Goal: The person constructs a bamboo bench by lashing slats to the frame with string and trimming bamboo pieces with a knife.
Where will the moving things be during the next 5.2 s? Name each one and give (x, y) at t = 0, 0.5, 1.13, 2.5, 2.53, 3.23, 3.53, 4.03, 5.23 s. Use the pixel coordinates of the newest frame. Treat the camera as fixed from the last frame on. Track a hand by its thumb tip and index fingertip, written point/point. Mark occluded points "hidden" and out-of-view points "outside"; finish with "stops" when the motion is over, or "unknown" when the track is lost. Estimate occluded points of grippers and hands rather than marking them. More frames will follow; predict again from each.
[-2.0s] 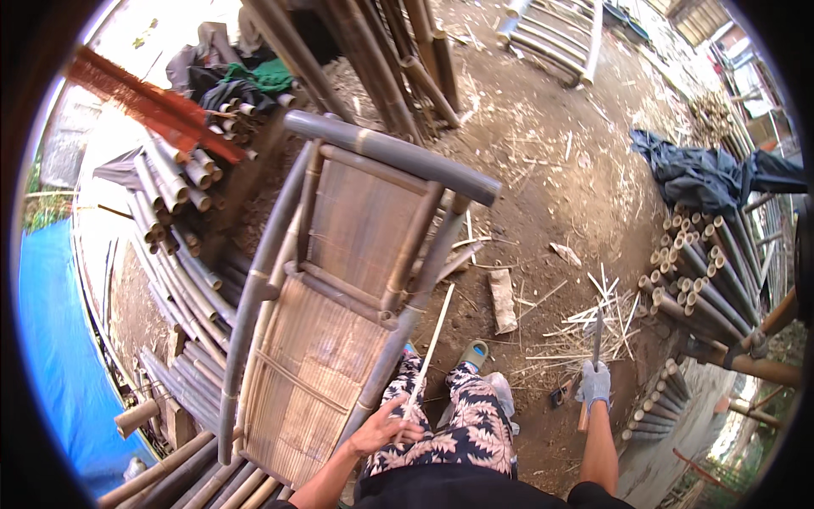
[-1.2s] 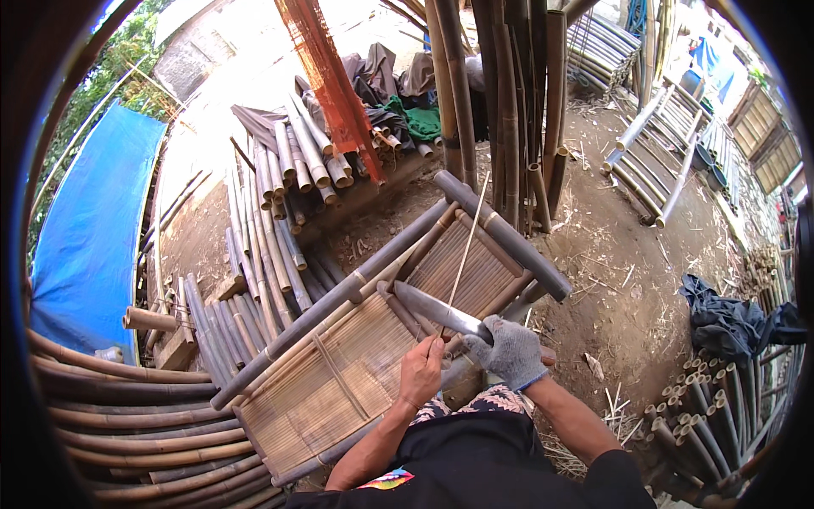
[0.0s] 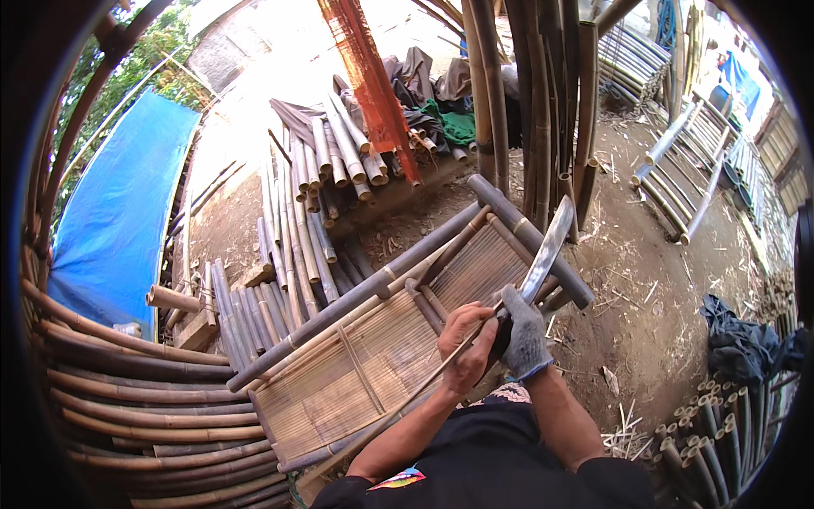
long knife with wooden handle: (530, 282) (448, 303) hidden (490, 218) (489, 217) (405, 265) (436, 210) (501, 222) (557, 240)
thin bamboo slat: (413, 394) (416, 322) (430, 333) (471, 283) (469, 283) (392, 272) (409, 290) (465, 298) (466, 243)
left hand: (493, 323)/(483, 305) (403, 340)/(421, 330) (379, 385)/(396, 371) (450, 316)/(461, 304) (450, 321)/(462, 310) (381, 330)/(394, 318) (371, 386)/(388, 372) (439, 339)/(439, 319) (473, 232)/(468, 258)
right hand: (511, 286)/(504, 297) (446, 324)/(470, 313) (559, 229)/(563, 252) (475, 233)/(483, 245) (475, 230)/(483, 241) (411, 282)/(428, 276) (460, 217)/(475, 224) (508, 237)/(510, 242) (563, 252)/(560, 257)

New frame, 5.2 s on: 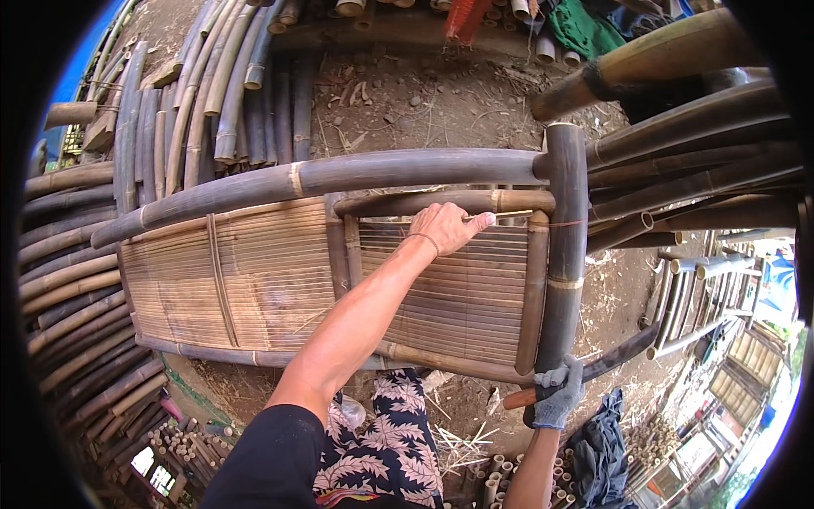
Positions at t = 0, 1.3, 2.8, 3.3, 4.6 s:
long knife with wooden handle: (590, 369) (400, 296) (299, 270) stops
thin bamboo slat: (468, 218) hidden hidden hidden (438, 240)
thin reddish string: (567, 224) hidden (567, 269) (355, 252) hidden
left hand: (494, 216)/(452, 237) (383, 367)/(382, 365) (578, 365)/(583, 341) (266, 170)/(281, 104) (467, 255)/(466, 227)
right hand: (577, 360)/(567, 358) (421, 320)/(427, 291) (659, 219)/(602, 161) (421, 279)/(408, 213) (471, 223)/(479, 230)

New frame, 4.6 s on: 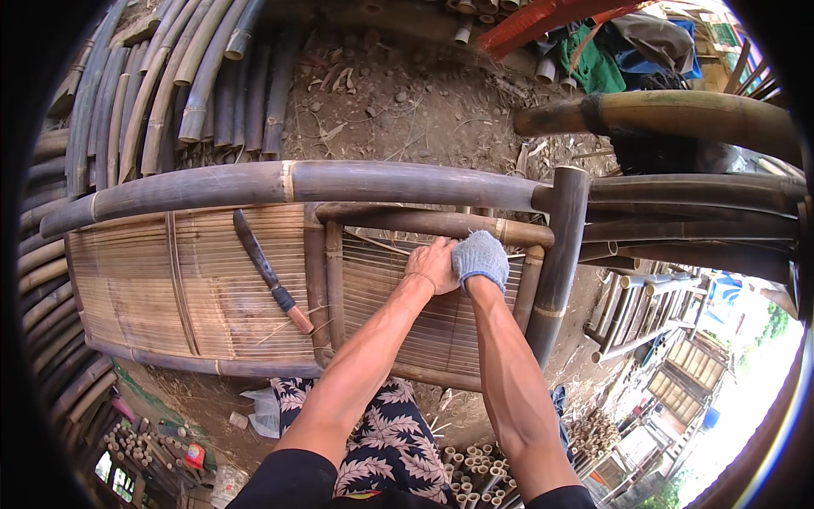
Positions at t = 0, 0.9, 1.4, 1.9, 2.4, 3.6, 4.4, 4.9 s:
right hand: (467, 246)/(472, 252) (577, 297)/(574, 296) (530, 265)/(532, 265) (486, 260)/(490, 261) (511, 250)/(519, 258) (475, 272)/(480, 274) (477, 268)/(484, 275) (488, 266)/(483, 260)

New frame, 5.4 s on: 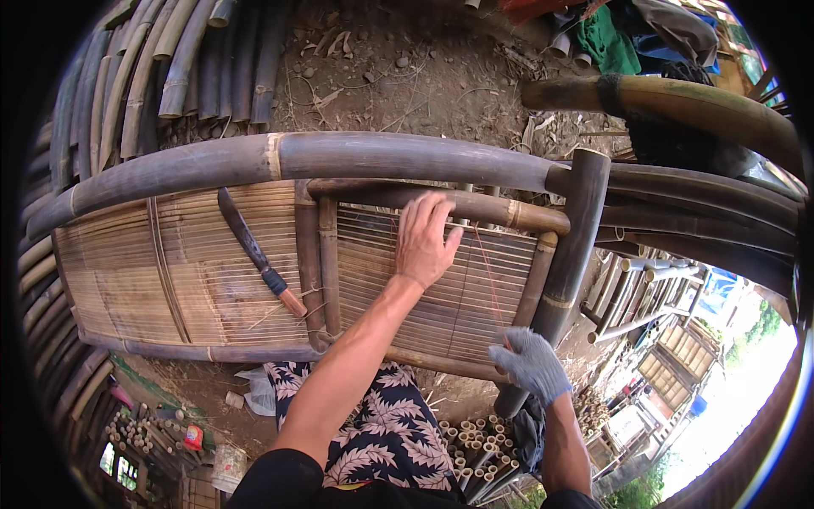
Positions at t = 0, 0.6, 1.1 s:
thin reddish string: (490, 276) (484, 252) hidden
left hand: (454, 227)/(451, 206) (456, 224)/(446, 186) (422, 233)/(401, 209)
right hand: (502, 338)/(509, 331) (512, 280)/(513, 286) (556, 312)/(559, 304)

